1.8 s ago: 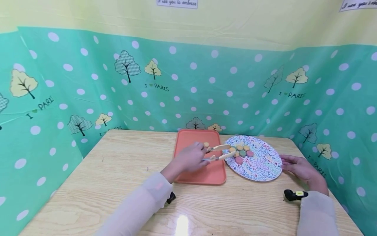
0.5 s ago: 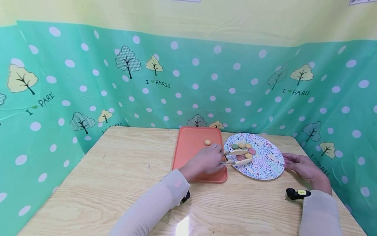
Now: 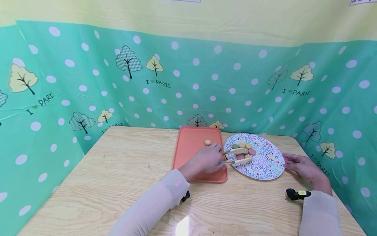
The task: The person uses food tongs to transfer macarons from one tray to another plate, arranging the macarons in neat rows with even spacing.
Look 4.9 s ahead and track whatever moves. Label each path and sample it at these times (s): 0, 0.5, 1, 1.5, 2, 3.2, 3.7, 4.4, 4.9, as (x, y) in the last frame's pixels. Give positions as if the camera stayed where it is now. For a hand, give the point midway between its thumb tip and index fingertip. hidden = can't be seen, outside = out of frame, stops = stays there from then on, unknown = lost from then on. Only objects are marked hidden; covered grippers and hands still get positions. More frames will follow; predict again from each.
cream-tipped food tongs: (232, 157) (227, 152) (216, 147) (202, 145) (193, 146) (192, 147) (193, 147) (195, 146) (202, 145)
yellow macaron: (207, 142) (207, 142) (207, 142) (207, 142) (207, 142) (208, 143) (208, 143) (210, 142) (218, 141)
left hand: (222, 162) (218, 156) (207, 152) (195, 150) (185, 151) (184, 152) (185, 152) (188, 151) (194, 150)

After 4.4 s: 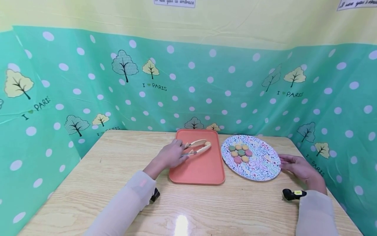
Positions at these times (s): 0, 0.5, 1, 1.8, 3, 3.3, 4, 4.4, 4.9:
cream-tipped food tongs: (192, 148) (199, 147) (208, 148) (225, 153) (238, 158) (238, 158) (230, 150) (214, 142) (183, 137)
yellow macaron: (207, 144) (215, 143) (224, 144) (241, 149) (253, 156) (254, 158) stops
left hand: (185, 153) (191, 152) (201, 153) (216, 158) (228, 165) (227, 165) (223, 155) (207, 147) (178, 141)

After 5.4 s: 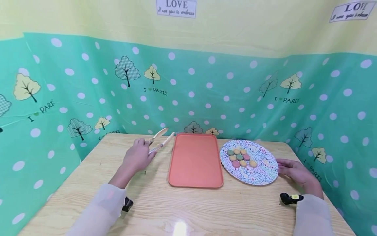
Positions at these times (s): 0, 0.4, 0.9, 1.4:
cream-tipped food tongs: (156, 143) (147, 144) (150, 149) (149, 151)
left hand: (148, 149) (140, 152) (143, 157) (145, 159)

